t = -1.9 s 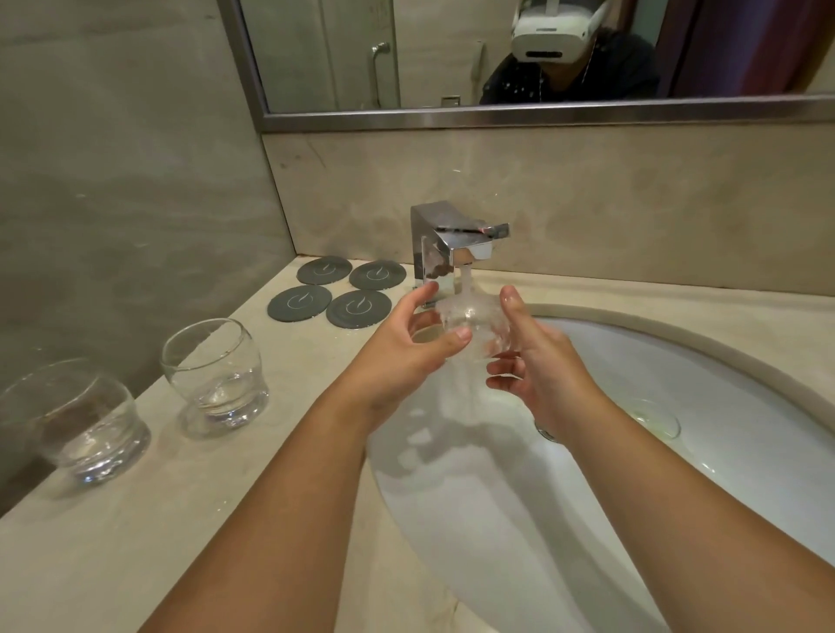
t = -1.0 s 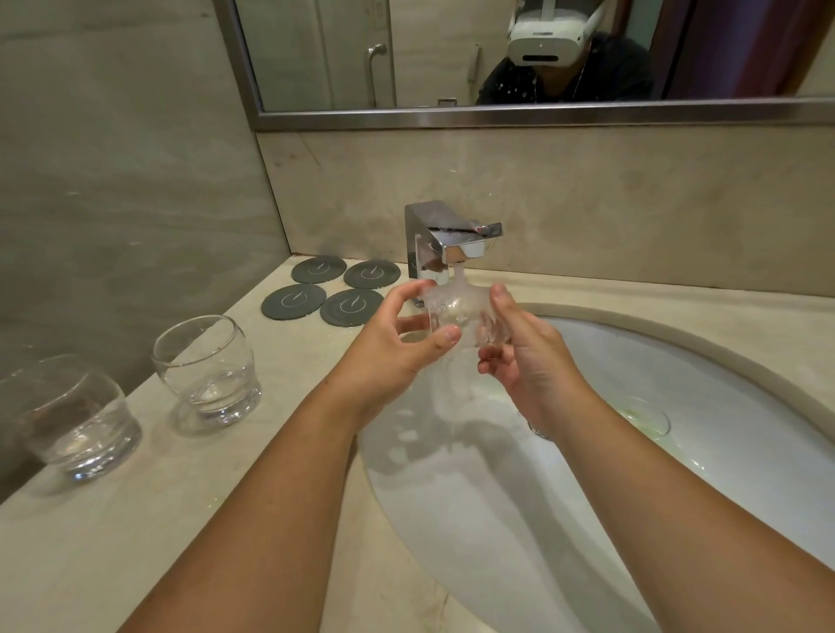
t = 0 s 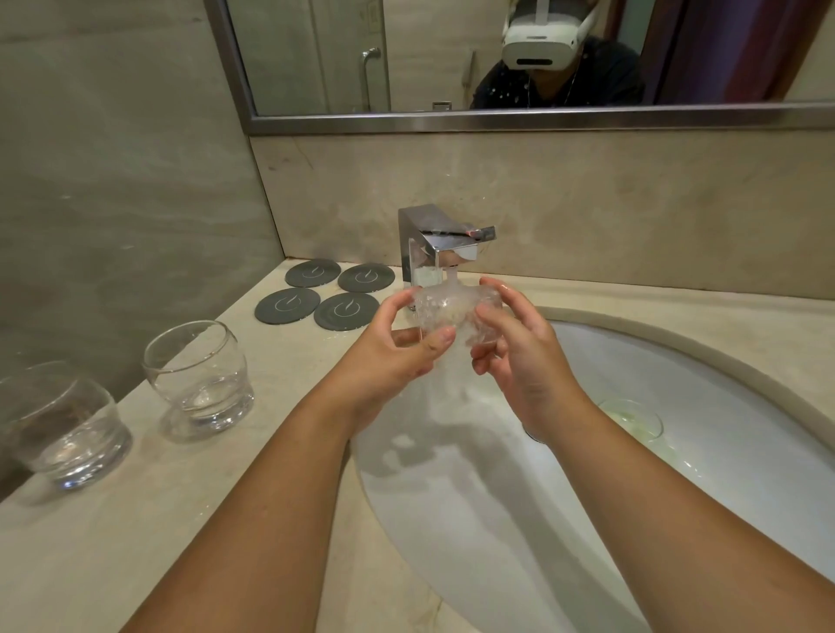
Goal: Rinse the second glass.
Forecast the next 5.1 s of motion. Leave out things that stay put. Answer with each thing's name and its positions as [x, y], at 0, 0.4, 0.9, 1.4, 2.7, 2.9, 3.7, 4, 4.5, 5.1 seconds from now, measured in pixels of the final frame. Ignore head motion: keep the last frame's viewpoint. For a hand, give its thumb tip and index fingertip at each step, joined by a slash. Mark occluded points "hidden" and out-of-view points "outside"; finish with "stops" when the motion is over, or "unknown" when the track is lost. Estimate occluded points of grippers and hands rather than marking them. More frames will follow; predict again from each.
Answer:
left hand: [463, 335]/[428, 289] [457, 325]/[423, 291] [459, 330]/[434, 292] [457, 313]/[432, 288] [476, 331]/[430, 275] [468, 334]/[436, 282] [471, 330]/[433, 279] [453, 314]/[432, 289] [457, 318]/[431, 290] [460, 323]/[432, 285]
right hand: [475, 307]/[477, 280] [471, 308]/[469, 287] [479, 295]/[475, 284] [490, 286]/[467, 296] [475, 295]/[475, 284] [488, 286]/[472, 295] [482, 290]/[470, 298] [476, 296]/[466, 295] [483, 288]/[471, 290] [476, 299]/[464, 302]

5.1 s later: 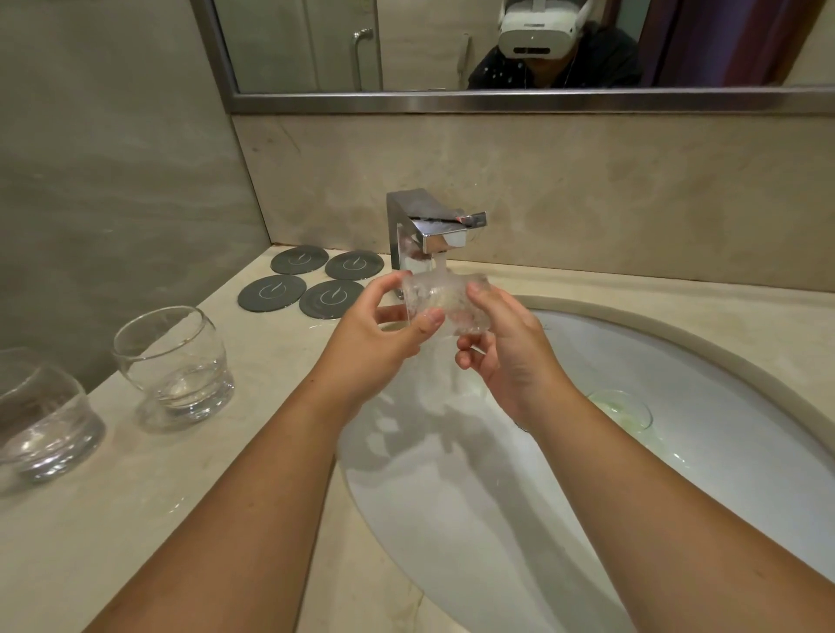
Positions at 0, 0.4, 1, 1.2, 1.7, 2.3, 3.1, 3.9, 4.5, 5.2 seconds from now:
clear glass tumbler: [444, 301] [441, 296] [439, 304] [439, 301] [436, 302] [438, 301] [431, 323] [446, 332] [456, 320] [462, 321]
left hand: [448, 311]/[420, 271] [440, 297]/[411, 277] [433, 297]/[409, 279] [455, 321]/[417, 277] [453, 313]/[412, 274] [447, 309]/[413, 282] [461, 328]/[414, 286] [470, 308]/[422, 302] [475, 323]/[426, 279] [469, 332]/[426, 276]
right hand: [465, 286]/[454, 290] [473, 273]/[454, 288] [458, 288]/[447, 288] [466, 279]/[449, 298] [462, 282]/[447, 298] [469, 277]/[444, 302] [464, 281]/[445, 294] [478, 287]/[435, 339] [483, 290]/[454, 330] [481, 305]/[448, 328]

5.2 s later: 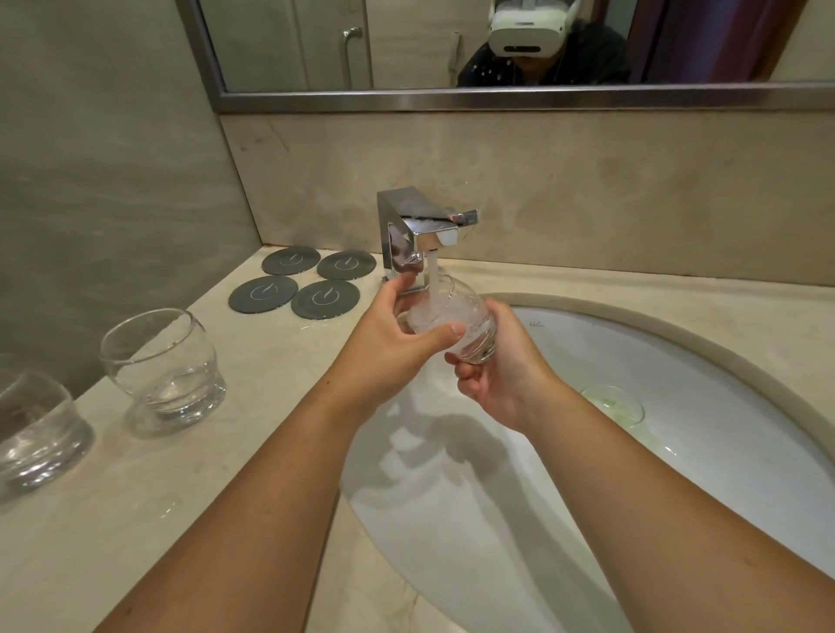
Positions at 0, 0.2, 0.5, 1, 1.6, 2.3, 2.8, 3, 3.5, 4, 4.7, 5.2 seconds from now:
left hand: [461, 330]/[418, 275] [475, 311]/[412, 272] [463, 317]/[412, 276] [469, 316]/[423, 286] [468, 333]/[424, 276] [466, 349]/[425, 275] [462, 330]/[417, 279] [472, 335]/[416, 270] [464, 304]/[418, 276] [456, 321]/[410, 274] [468, 309]/[410, 268] [484, 312]/[414, 272]
right hand: [473, 304]/[440, 327] [475, 306]/[460, 325] [479, 292]/[451, 315] [486, 293]/[470, 304] [482, 289]/[464, 309] [482, 287]/[456, 314] [482, 279]/[459, 298] [483, 281]/[458, 307] [474, 281]/[464, 300] [484, 280]/[448, 319] [481, 283]/[452, 298] [487, 284]/[462, 309]

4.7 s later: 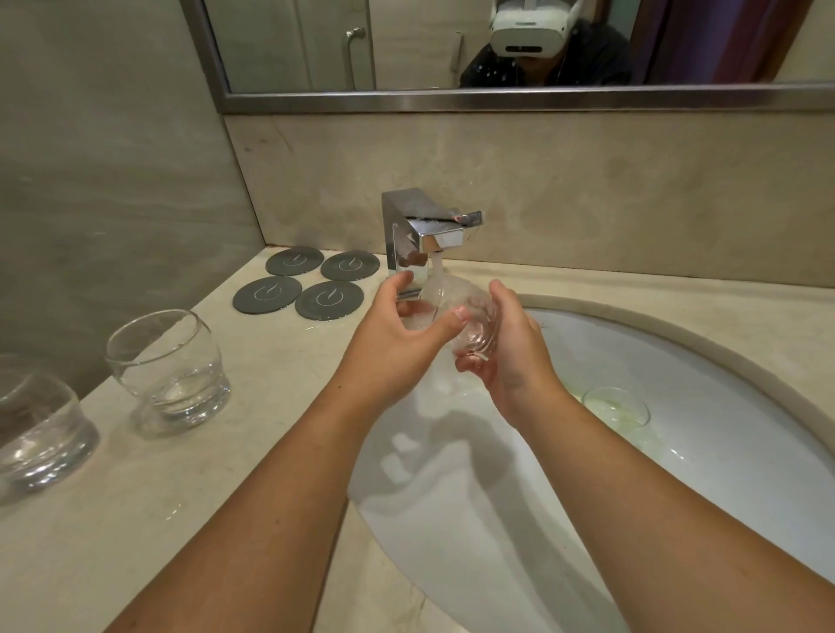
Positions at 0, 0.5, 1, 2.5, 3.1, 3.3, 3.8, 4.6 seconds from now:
left hand: [474, 311]/[415, 269] [491, 314]/[420, 273] [465, 324]/[421, 271] [458, 318]/[415, 274] [458, 311]/[432, 303] [466, 325]/[435, 291] [468, 310]/[436, 303] [478, 319]/[438, 304]
right hand: [486, 284]/[457, 299] [492, 286]/[467, 310] [488, 286]/[448, 318] [483, 284]/[454, 312] [481, 294]/[468, 302] [485, 287]/[456, 313] [486, 302]/[469, 311] [483, 299]/[468, 306]

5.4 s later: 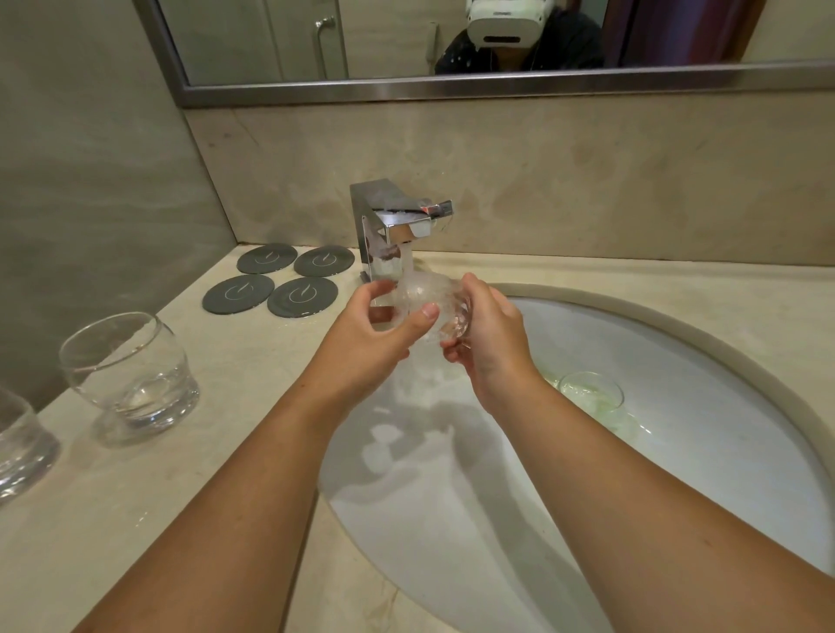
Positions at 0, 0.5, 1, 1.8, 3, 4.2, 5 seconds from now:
clear glass tumbler: [431, 307] [450, 294] [435, 306] [418, 304] [420, 321] [431, 312] [428, 310]
left hand: [446, 302]/[404, 279] [405, 308]/[400, 263] [431, 286]/[402, 283] [427, 340]/[398, 283] [426, 313]/[386, 279] [435, 316]/[397, 268] [443, 339]/[409, 289]
right hand: [460, 280]/[444, 295] [477, 280]/[456, 295] [466, 274]/[450, 291] [415, 273]/[448, 254] [444, 303]/[418, 330] [447, 301]/[420, 318] [430, 294]/[460, 248]

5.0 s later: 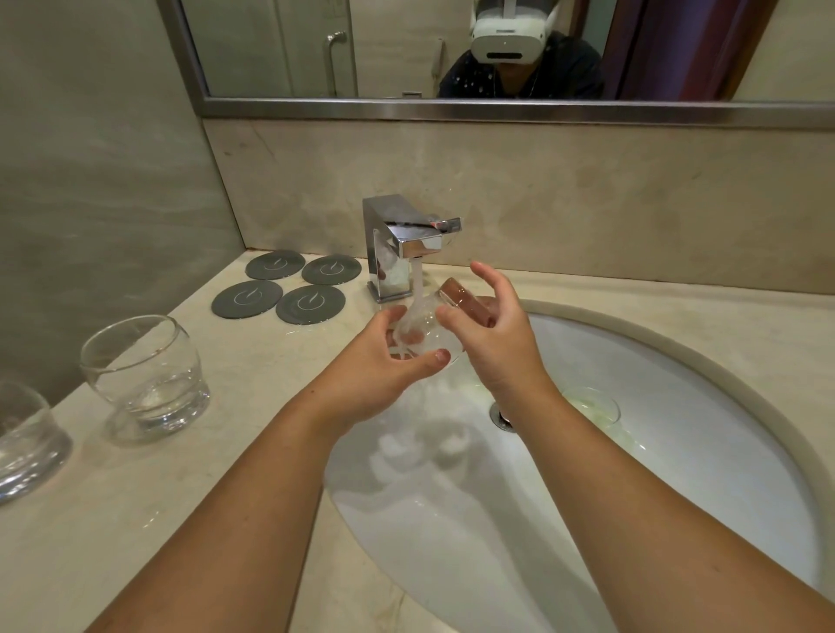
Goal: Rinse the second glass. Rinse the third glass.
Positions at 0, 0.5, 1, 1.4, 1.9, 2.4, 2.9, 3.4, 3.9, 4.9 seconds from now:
clear glass tumbler: [440, 324] [452, 331] [516, 419] [561, 463] [575, 471] [573, 478] stops
clear glass tumbler: [147, 375] [147, 375] [147, 375] [147, 375] [147, 375] [147, 375] [146, 377] [144, 379] [300, 342] [418, 318]
left hand: [449, 351]/[416, 301] [460, 331]/[416, 278] [524, 417]/[485, 330] [574, 473]/[541, 380] [583, 484]/[550, 391] [446, 415]/[424, 342] [199, 383]/[177, 319] [188, 368]/[126, 297] [299, 317]/[244, 296] [394, 332]/[381, 298]
right hand: [438, 308]/[468, 264] [474, 324]/[461, 339] [571, 333]/[557, 322] [600, 332]/[583, 325] [594, 333]/[571, 319] [445, 320]/[442, 281] [251, 373]/[273, 323] [251, 404]/[270, 343] [317, 363]/[359, 313] [388, 329]/[426, 306]

